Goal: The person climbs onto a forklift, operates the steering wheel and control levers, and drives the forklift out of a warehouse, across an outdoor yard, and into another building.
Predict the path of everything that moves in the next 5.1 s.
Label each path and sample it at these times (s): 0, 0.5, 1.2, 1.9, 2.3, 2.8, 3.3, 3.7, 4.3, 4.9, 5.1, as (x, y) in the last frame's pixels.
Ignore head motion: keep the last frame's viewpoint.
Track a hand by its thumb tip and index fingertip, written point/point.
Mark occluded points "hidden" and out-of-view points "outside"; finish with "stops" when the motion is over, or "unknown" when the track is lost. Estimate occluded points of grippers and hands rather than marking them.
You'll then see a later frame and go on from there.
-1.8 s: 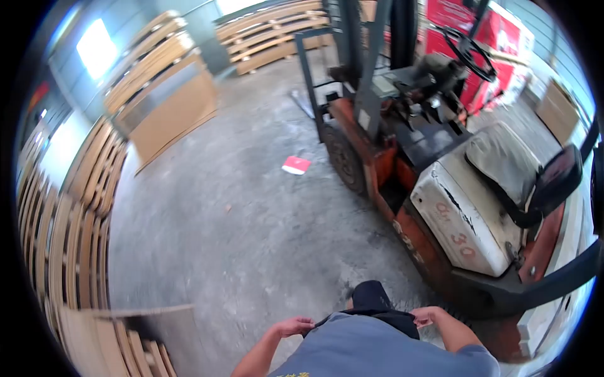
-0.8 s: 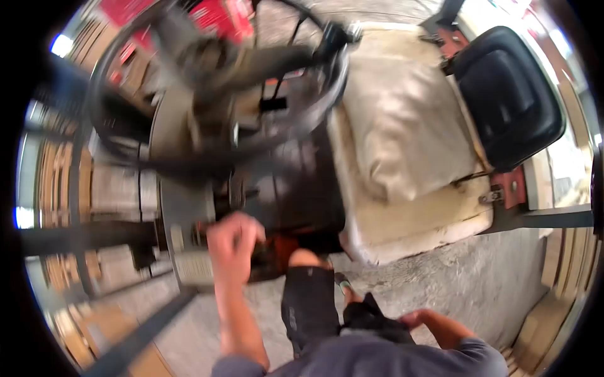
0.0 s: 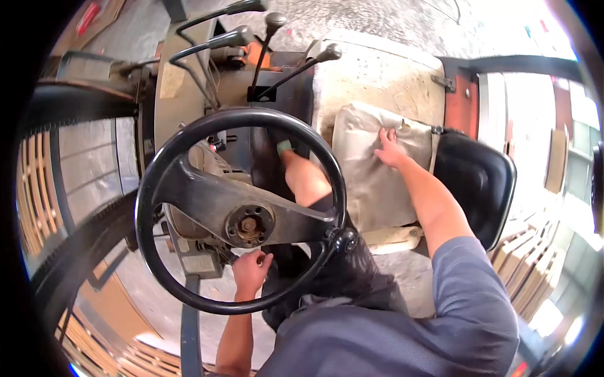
black steering wheel: (242, 212) (242, 212) (242, 212) (242, 212) (242, 212) (242, 212) (271, 163) (271, 213) (246, 244) (236, 230) (239, 231)
shorter bent hydraulic lever: (219, 41) (219, 41) (219, 41) (219, 41) (219, 41) (219, 41) (219, 41) (219, 41) (219, 41) (226, 86) (249, 88)
long gear lever with round knob: (316, 59) (316, 59) hidden hidden hidden hidden hidden (309, 64) (302, 95) (364, 113) (364, 113)
parking brake lever: (229, 256) (229, 256) (229, 256) (314, 298) (351, 328) (351, 328) (351, 328) hidden hidden hidden hidden
left hand: (272, 254)/(263, 257) (260, 263)/(253, 260) (250, 248)/(248, 249) (260, 224)/(263, 225) (263, 253)/(255, 247) (309, 270)/(266, 253) (320, 190)/(307, 194) (299, 260)/(274, 287) (334, 224)/(334, 231) (136, 244)/(135, 248) (169, 144)/(173, 158)
right hand: (374, 151)/(383, 125) (371, 98)/(387, 108) (253, 111)/(253, 120) (246, 123)/(249, 139) (256, 114)/(260, 129) (249, 92)/(256, 95) (260, 102)/(268, 92) (314, 57)/(324, 50) (296, 90)/(315, 82) (200, 83)/(208, 71) (250, 75)/(246, 70)

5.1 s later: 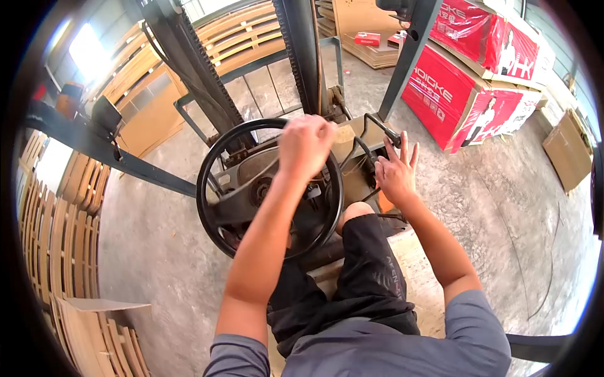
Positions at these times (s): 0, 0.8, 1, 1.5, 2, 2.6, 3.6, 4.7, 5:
black steering wheel: (270, 190) (262, 192) (238, 186) (268, 166) (266, 182) (261, 176) (263, 180) (293, 200) (324, 196)
orange forklift: (307, 231) (307, 231) (307, 231) (307, 231) (307, 231) (307, 231) (307, 231) (324, 248) (340, 237)
shorter bent hydraulic lever: (370, 156) (360, 153) (333, 143) (366, 132) (359, 125) (359, 125) (359, 125) (386, 133) (409, 135)
longer bent hydraulic lever: (387, 132) (387, 132) (387, 132) (387, 132) (387, 132) (387, 132) (387, 132) (399, 125) (421, 129)
long gear lever with round knob: (393, 217) (393, 217) (392, 215) (390, 213) (389, 210) (384, 183) (412, 238) stops
short gear lever with round knob: (395, 168) (395, 168) (395, 168) (395, 168) (395, 168) (395, 168) (389, 171) (406, 180) hidden
left hand: (322, 116)/(314, 124) (205, 184)/(208, 190) (205, 119)/(204, 124) (263, 84)/(255, 90) (247, 95)/(241, 101) (231, 97)/(226, 103) (228, 98)/(223, 104) (259, 237)/(270, 245) (389, 225)/(380, 234)
right hand: (379, 162)/(382, 161) (372, 156)/(375, 155) (357, 148)/(361, 151) (363, 142)/(366, 143) (393, 200)/(396, 200) (375, 165)/(378, 168) (375, 140)/(402, 126) (388, 135)/(394, 131) (402, 128)/(404, 124)

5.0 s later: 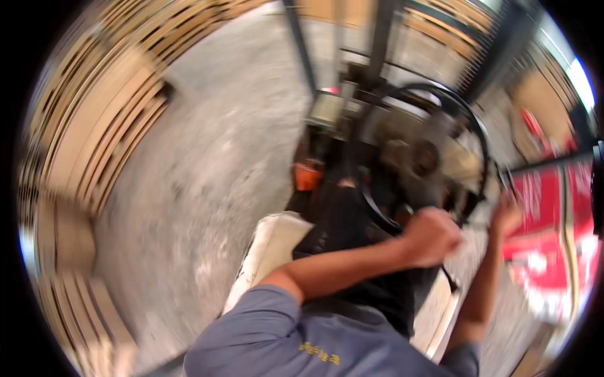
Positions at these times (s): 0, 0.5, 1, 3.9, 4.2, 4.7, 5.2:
black steering wheel: (420, 158) (423, 168) (377, 94) outside outside outside outside
orange forklift: (387, 203) (378, 226) (401, 123) outside outside outside outside
shorter bent hydraulic lever: (498, 179) (437, 110) (414, 91) outside outside outside outside
longer bent hydraulic lever: (511, 184) (447, 113) (420, 91) outside outside outside outside
left hand: (444, 226)/(432, 227) (478, 107)/(473, 101) (370, 85)/(365, 85) outside outside outside outside
right hand: (496, 170)/(498, 169) (492, 172)/(495, 167) (413, 93)/(416, 94) outside outside outside outside

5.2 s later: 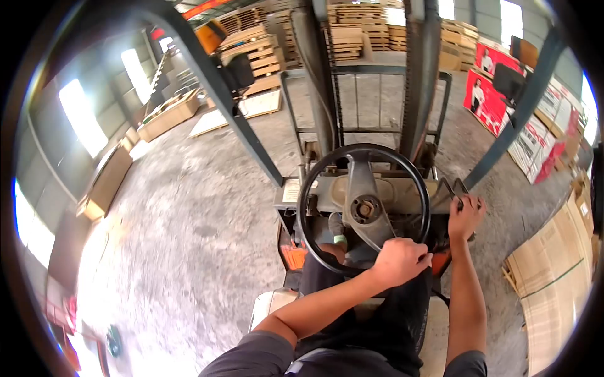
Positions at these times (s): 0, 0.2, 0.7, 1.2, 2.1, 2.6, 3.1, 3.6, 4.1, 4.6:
black steering wheel: (363, 209) (364, 235) outside hidden hidden hidden hidden hidden hidden hidden
orange forklift: (359, 250) (359, 272) outside outside hidden hidden hidden hidden hidden hidden
shorter bent hydraulic lever: (453, 195) (458, 211) (475, 371) hidden hidden hidden hidden hidden hidden hidden
longer bent hydraulic lever: (467, 193) (472, 208) (488, 369) hidden hidden hidden hidden hidden hidden hidden
left hand: (429, 253)/(419, 255) (437, 279)/(425, 282) outside unknown
right hand: (458, 195)/(462, 198) (464, 214)/(468, 216) (477, 372)/(482, 369) unknown

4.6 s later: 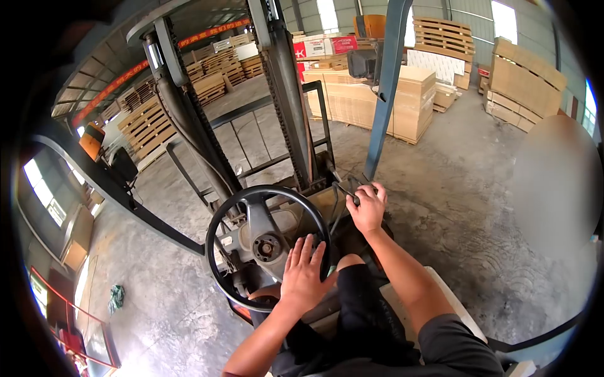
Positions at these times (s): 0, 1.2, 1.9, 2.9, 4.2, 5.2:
black steering wheel: (267, 248) (224, 344) outside hidden hidden hidden
orange forklift: (307, 278) outside outside hidden hidden hidden
shorter bent hydraulic lever: (349, 195) (342, 372) hidden hidden hidden hidden
longer bent hydraulic lever: (366, 186) (378, 368) hidden hidden hidden hidden
left hand: (332, 271)/(320, 239) (179, 281)/(184, 273) unknown
right hand: (349, 195)/(356, 193) (343, 376)/(359, 372) unknown

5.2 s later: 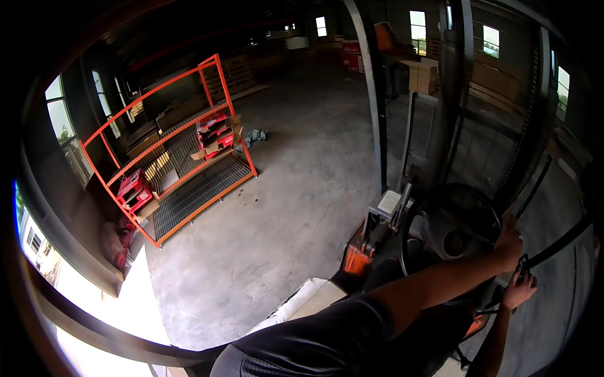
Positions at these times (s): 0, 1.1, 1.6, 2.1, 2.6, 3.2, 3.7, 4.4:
black steering wheel: (453, 243) outside outside outside hidden hidden hidden hidden
orange forklift: (415, 287) outside outside outside hidden hidden hidden hidden
left hand: (515, 254)/(514, 239) outside outside outside outside unknown

